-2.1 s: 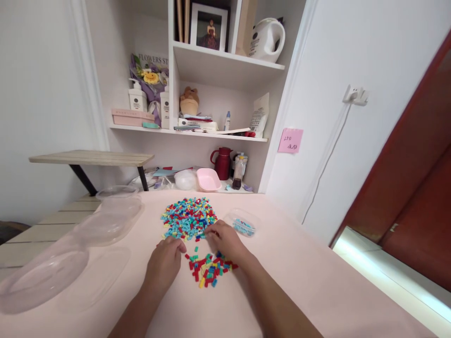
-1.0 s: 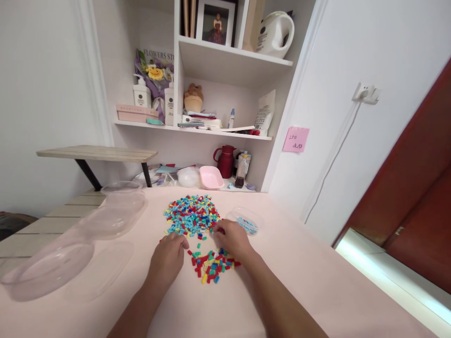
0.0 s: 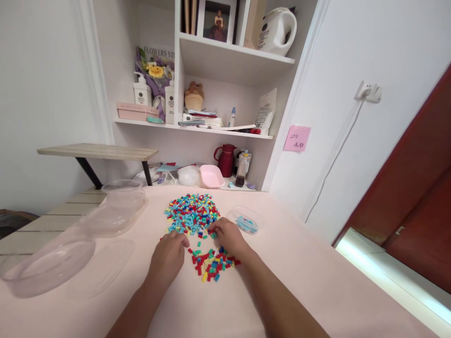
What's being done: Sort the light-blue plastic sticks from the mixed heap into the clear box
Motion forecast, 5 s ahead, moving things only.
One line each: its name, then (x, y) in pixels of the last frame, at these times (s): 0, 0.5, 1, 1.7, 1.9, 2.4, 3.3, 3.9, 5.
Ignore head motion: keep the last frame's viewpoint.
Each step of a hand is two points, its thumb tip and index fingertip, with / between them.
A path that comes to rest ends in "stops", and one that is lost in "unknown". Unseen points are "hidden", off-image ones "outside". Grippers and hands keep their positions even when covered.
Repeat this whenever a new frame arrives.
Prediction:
light-blue plastic stick: hidden hidden hidden (214, 234) (215, 233) (215, 234) (223, 217) hidden hidden
right hand: (218, 232)/(208, 229) (221, 236)/(218, 237) (220, 240)/(217, 238) (219, 235)/(220, 238) (219, 234)/(220, 237) (218, 240)/(215, 237) (225, 219)/(223, 219) (221, 221)/(216, 222) (210, 240)/(212, 243)

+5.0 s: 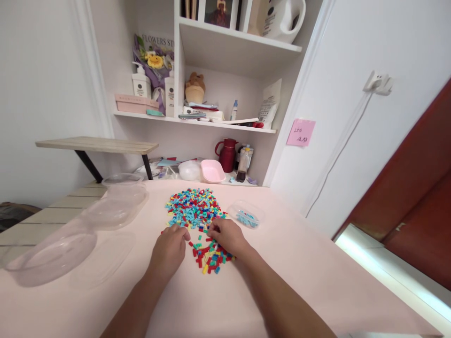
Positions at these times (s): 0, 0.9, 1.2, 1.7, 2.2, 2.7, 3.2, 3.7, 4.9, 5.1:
light-blue plastic stick: hidden hidden (211, 228) (212, 229) (216, 218) hidden hidden hidden hidden hidden
left hand: (179, 237)/(189, 243) (179, 238)/(188, 243) (179, 237)/(188, 243) (180, 237)/(189, 242) (179, 238)/(188, 243) (179, 237)/(189, 242) (181, 237)/(190, 239) (183, 239)/(192, 231) (182, 248)/(205, 237) (184, 246)/(203, 237)
right hand: (211, 234)/(212, 236) (213, 226)/(213, 231) (218, 229)/(214, 231) (219, 237)/(214, 235) (220, 219)/(216, 219) (251, 202)/(247, 194) (214, 224)/(207, 225) (211, 228)/(203, 228) (207, 229)/(199, 223) (207, 232)/(198, 228)

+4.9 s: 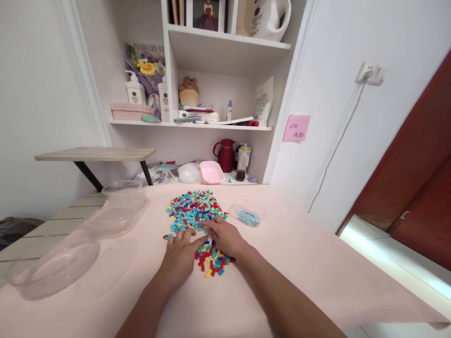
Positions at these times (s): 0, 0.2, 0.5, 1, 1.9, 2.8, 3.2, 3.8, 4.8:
right hand: (210, 231)/(201, 225) (210, 234)/(201, 230) (211, 230)/(203, 225) (217, 228)/(210, 226) (216, 238)/(211, 232) (217, 222)/(222, 227) (223, 224)/(218, 223) (219, 230)/(219, 230) (226, 215)/(222, 216)

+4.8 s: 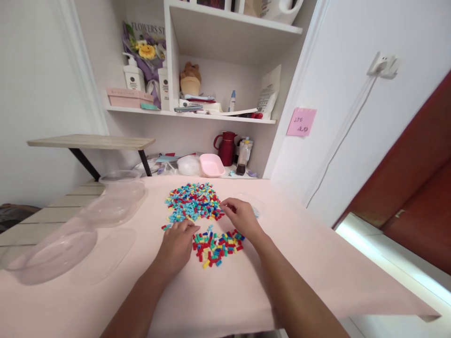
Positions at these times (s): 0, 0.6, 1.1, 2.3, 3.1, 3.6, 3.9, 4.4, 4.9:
light-blue plastic stick: (210, 228) (210, 228) (211, 226) (244, 191) hidden hidden hidden hidden hidden
light-blue plastic stick: hidden hidden hidden hidden (209, 226) (219, 213) hidden hidden hidden
right hand: (225, 207)/(221, 208) (214, 229)/(207, 222) (216, 225)/(212, 227) (246, 193)/(241, 192) (215, 230)/(208, 228) (222, 216)/(221, 214) (254, 192)/(253, 187) (219, 215)/(212, 214) (219, 218)/(212, 217)

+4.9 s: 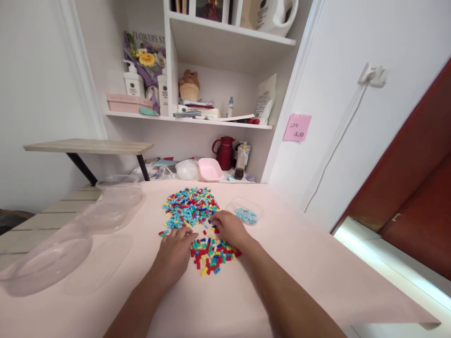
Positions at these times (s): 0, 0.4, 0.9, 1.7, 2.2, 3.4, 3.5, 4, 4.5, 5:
light-blue plastic stick: hidden hidden hidden hidden (202, 230) (226, 204) (240, 198) hidden hidden hidden
left hand: (187, 244)/(200, 236) (187, 246)/(200, 237) (187, 247)/(200, 237) (188, 246)/(200, 238) (188, 246)/(200, 238) (186, 247)/(199, 238) (186, 247)/(199, 238) (178, 236)/(192, 231) (177, 240)/(189, 232) (183, 241)/(200, 234)
right hand: (217, 223)/(211, 223) (212, 225)/(207, 225) (208, 230)/(204, 226) (206, 230)/(199, 229) (209, 231)/(201, 232) (228, 205)/(226, 208) (241, 198)/(240, 200) (225, 210)/(217, 209) (213, 226)/(202, 220) (212, 227)/(205, 227)

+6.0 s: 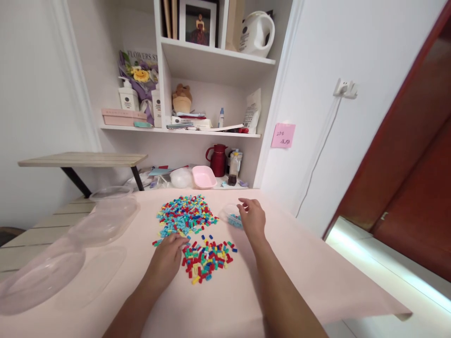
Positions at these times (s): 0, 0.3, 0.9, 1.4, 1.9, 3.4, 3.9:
left hand: (180, 246)/(191, 243) (179, 247)/(193, 241) (179, 249)/(195, 246) (170, 246)/(183, 244) stops
right hand: (240, 204)/(238, 201) (218, 217)/(214, 218) (209, 235)/(201, 235) (208, 237)/(201, 238) (203, 238)/(200, 239) (198, 242)/(187, 242) (197, 241)/(190, 243)

